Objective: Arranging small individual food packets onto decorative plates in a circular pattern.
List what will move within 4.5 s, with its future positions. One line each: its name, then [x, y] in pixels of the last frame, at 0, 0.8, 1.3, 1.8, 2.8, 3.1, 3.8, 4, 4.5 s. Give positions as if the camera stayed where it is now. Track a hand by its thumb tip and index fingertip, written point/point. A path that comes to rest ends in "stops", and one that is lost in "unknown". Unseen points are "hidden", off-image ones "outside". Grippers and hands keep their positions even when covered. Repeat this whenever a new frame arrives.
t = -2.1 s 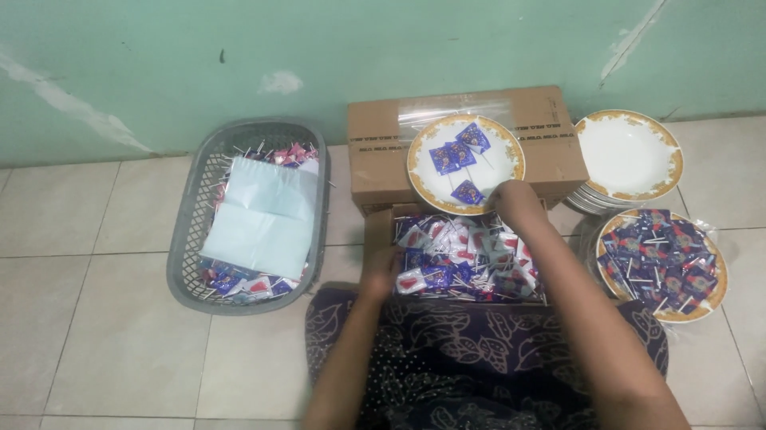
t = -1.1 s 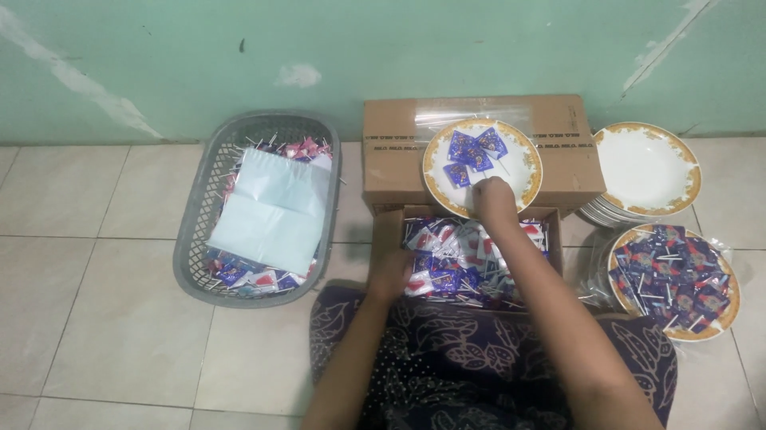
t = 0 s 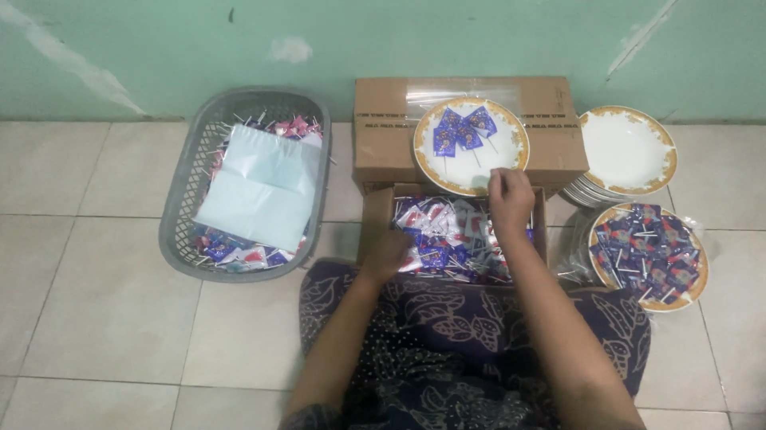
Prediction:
blue lollipop packet: hidden hidden [466, 231] [469, 233] [488, 179] [476, 171] [474, 144] stops
left hand: [415, 256]/[415, 245] [405, 261]/[419, 230] [427, 222]/[418, 219] [423, 241]/[418, 241] [411, 232]/[406, 235] [396, 240]/[396, 242] [395, 242]/[397, 239] [395, 243]/[397, 240] [429, 214]/[428, 210]
right hand: [496, 173]/[494, 173] [431, 263]/[433, 248] [477, 222]/[476, 220] [459, 248]/[468, 247] [504, 195]/[504, 183] [500, 182]/[500, 180] [492, 163]/[492, 162] [490, 159]/[488, 156] [533, 155]/[532, 151]

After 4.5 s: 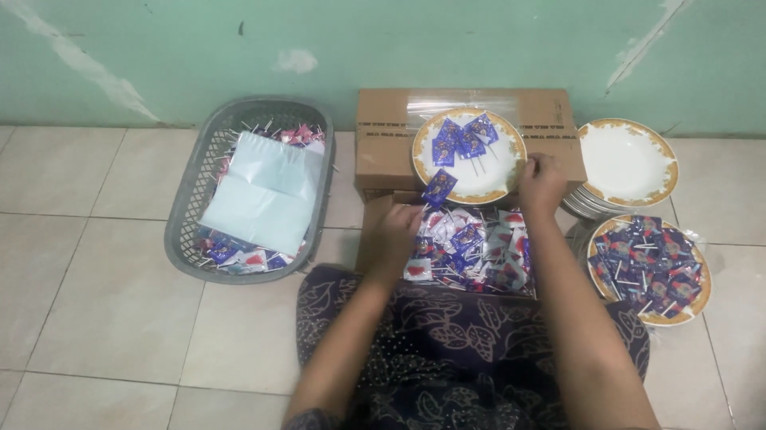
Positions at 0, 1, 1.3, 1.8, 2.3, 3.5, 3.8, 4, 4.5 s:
blue lollipop packet: [439, 188] [453, 152] [444, 145] [443, 154] stops
left hand: [426, 217]/[425, 213] [442, 173]/[438, 175] [450, 160]/[445, 163] [447, 196]/[451, 193] [423, 258]/[425, 252] [462, 247]/[460, 248] [418, 228]/[410, 230] [411, 234]/[411, 231] [389, 252]/[391, 248]
right hand: [532, 162]/[531, 158] [529, 229]/[527, 224] [522, 233]/[519, 227] [498, 240]/[496, 234] [448, 255]/[443, 249] [490, 249]/[487, 243] [494, 253]/[493, 252] [492, 249]/[491, 249] [510, 209]/[511, 210]

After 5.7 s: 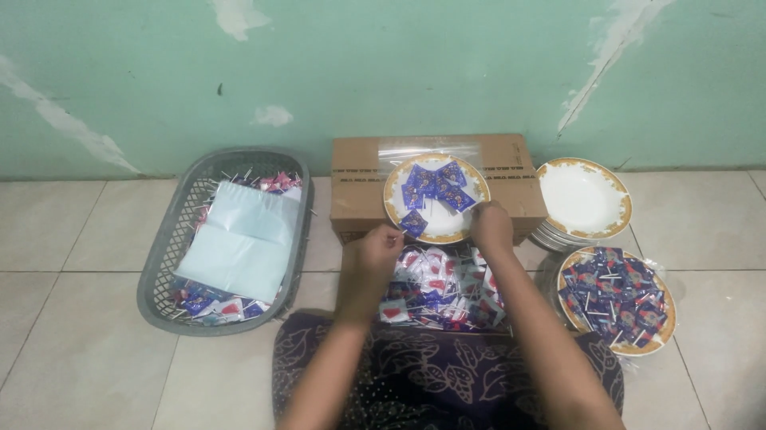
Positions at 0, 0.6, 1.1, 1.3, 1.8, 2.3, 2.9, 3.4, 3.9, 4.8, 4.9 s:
blue lollipop packet: [456, 197] [448, 184] [441, 185] stops
blue lollipop packet: [413, 223] [425, 222] [425, 232] [422, 228] [424, 189] stops
left hand: [408, 242]/[407, 244] [415, 239]/[412, 241] [407, 251]/[406, 250] [408, 249]/[404, 250] [419, 206]/[418, 209] [439, 209]/[421, 200] [393, 285]/[394, 279] [400, 308]/[401, 298] [388, 287]/[392, 276] [404, 278]/[404, 278] [396, 291]/[397, 283]
right hand: [476, 214]/[476, 213] [457, 203]/[458, 203] [459, 189]/[467, 186] [458, 186]/[463, 187] [461, 187]/[463, 189] [460, 193]/[460, 191] [481, 277]/[478, 273] [447, 299]/[448, 295] [465, 284]/[464, 282] [467, 290]/[465, 286] [468, 290]/[467, 286]

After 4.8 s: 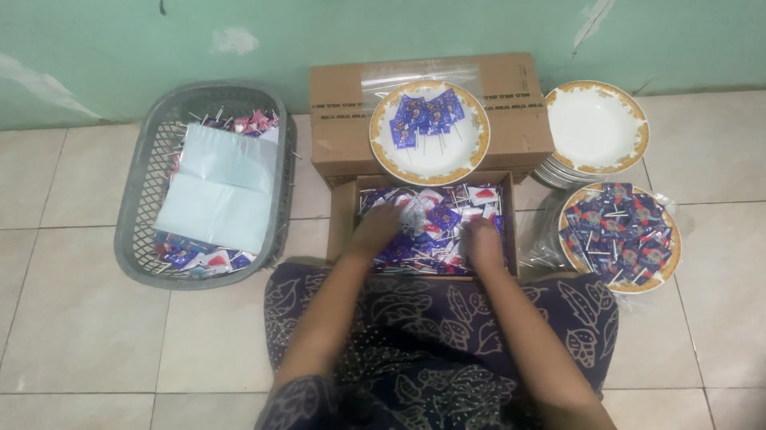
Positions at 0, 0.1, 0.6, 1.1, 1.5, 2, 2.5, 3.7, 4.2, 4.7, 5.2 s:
blue lollipop packet: [444, 219] [438, 223] [431, 169] [410, 152] [410, 147] [418, 120] [419, 120] [419, 120] [419, 120] [419, 120] hidden
blue lollipop packet: hidden hidden hidden hidden hidden hidden hidden [432, 235] [445, 158] [447, 133] [443, 124]
left hand: [396, 223]/[397, 223] [388, 237]/[389, 228] [380, 241]/[382, 244] [383, 242]/[383, 243] [383, 240]/[382, 241] [382, 237]/[380, 241] [384, 237]/[384, 233] [362, 231]/[366, 237] [370, 236]/[368, 229] [366, 242]/[370, 238] [368, 243]/[370, 240]
right hand: [465, 233]/[462, 227] [466, 233]/[465, 229] [459, 185]/[460, 181] [436, 168]/[435, 165] [435, 163]/[436, 161] [418, 142]/[422, 140] [421, 181]/[423, 178] [454, 244]/[450, 239] [468, 172]/[464, 168] [466, 152]/[465, 147] [458, 130]/[458, 125]

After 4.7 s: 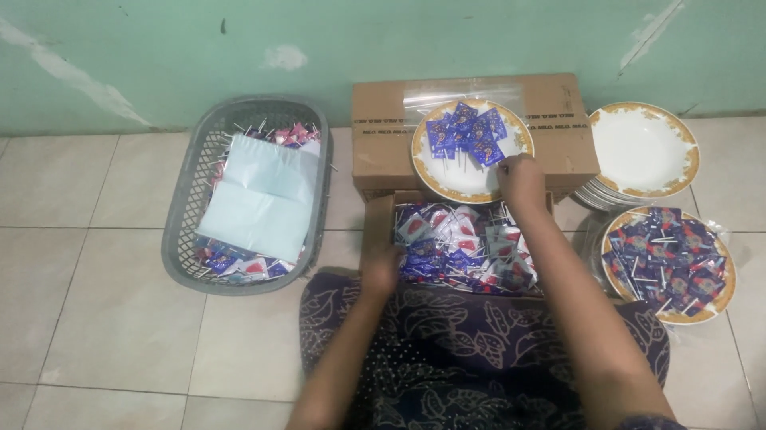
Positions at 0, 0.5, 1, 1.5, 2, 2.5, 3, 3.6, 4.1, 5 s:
blue lollipop packet: hidden hidden hidden [477, 248] [459, 257] [476, 199] [468, 163] [468, 151] [467, 131] [467, 137]
left hand: [398, 254]/[401, 250] [400, 255]/[402, 252] [404, 247]/[403, 243] [450, 270]/[454, 264] [406, 262]/[412, 257] [404, 241]/[400, 234] [397, 244]/[390, 236] [398, 247]/[392, 238] [399, 247]/[392, 239] [406, 248]/[402, 238]
right hand: [502, 170]/[501, 165] [495, 148]/[495, 142] [466, 220]/[464, 215] [468, 262]/[469, 269] [474, 273]/[472, 271] [500, 216]/[498, 212] [492, 180]/[489, 176] [487, 171]/[485, 169] [470, 147]/[470, 145] [433, 260]/[437, 257]

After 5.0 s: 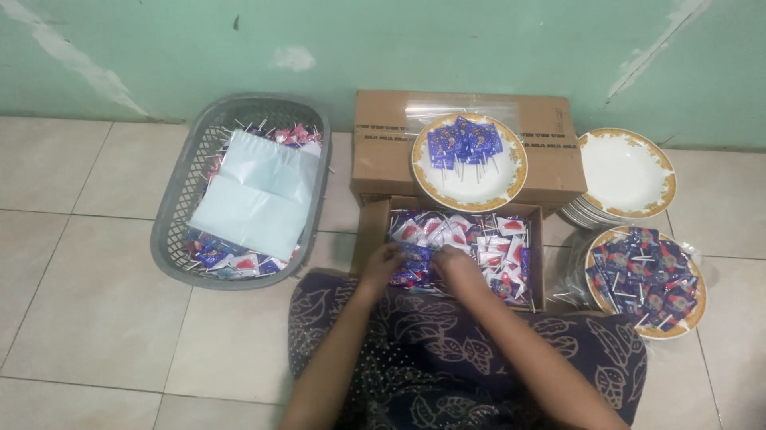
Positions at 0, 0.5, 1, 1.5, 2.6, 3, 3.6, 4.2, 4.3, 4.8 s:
blue lollipop packet: [415, 258] [464, 208] [490, 189] [453, 185] [454, 151] stops
blue lollipop packet: hidden hidden hidden hidden hidden hidden [427, 269] [481, 184] [479, 183] [497, 157]
left hand: [405, 254]/[401, 244] [409, 269]/[414, 260] [407, 270]/[412, 264] [406, 264]/[409, 258] [408, 264]/[410, 258] [405, 257]/[405, 252] [417, 264]/[423, 257] [420, 280]/[422, 269] [419, 279]/[421, 269] [416, 270]/[422, 269]
right hand: [432, 267]/[435, 265] [485, 227]/[488, 225] [504, 214]/[506, 212] [477, 201]/[475, 197] [454, 170]/[455, 167] [462, 178]/[461, 173] [451, 266]/[448, 269] [506, 202]/[508, 202] [504, 201]/[507, 201] [516, 176]/[516, 177]

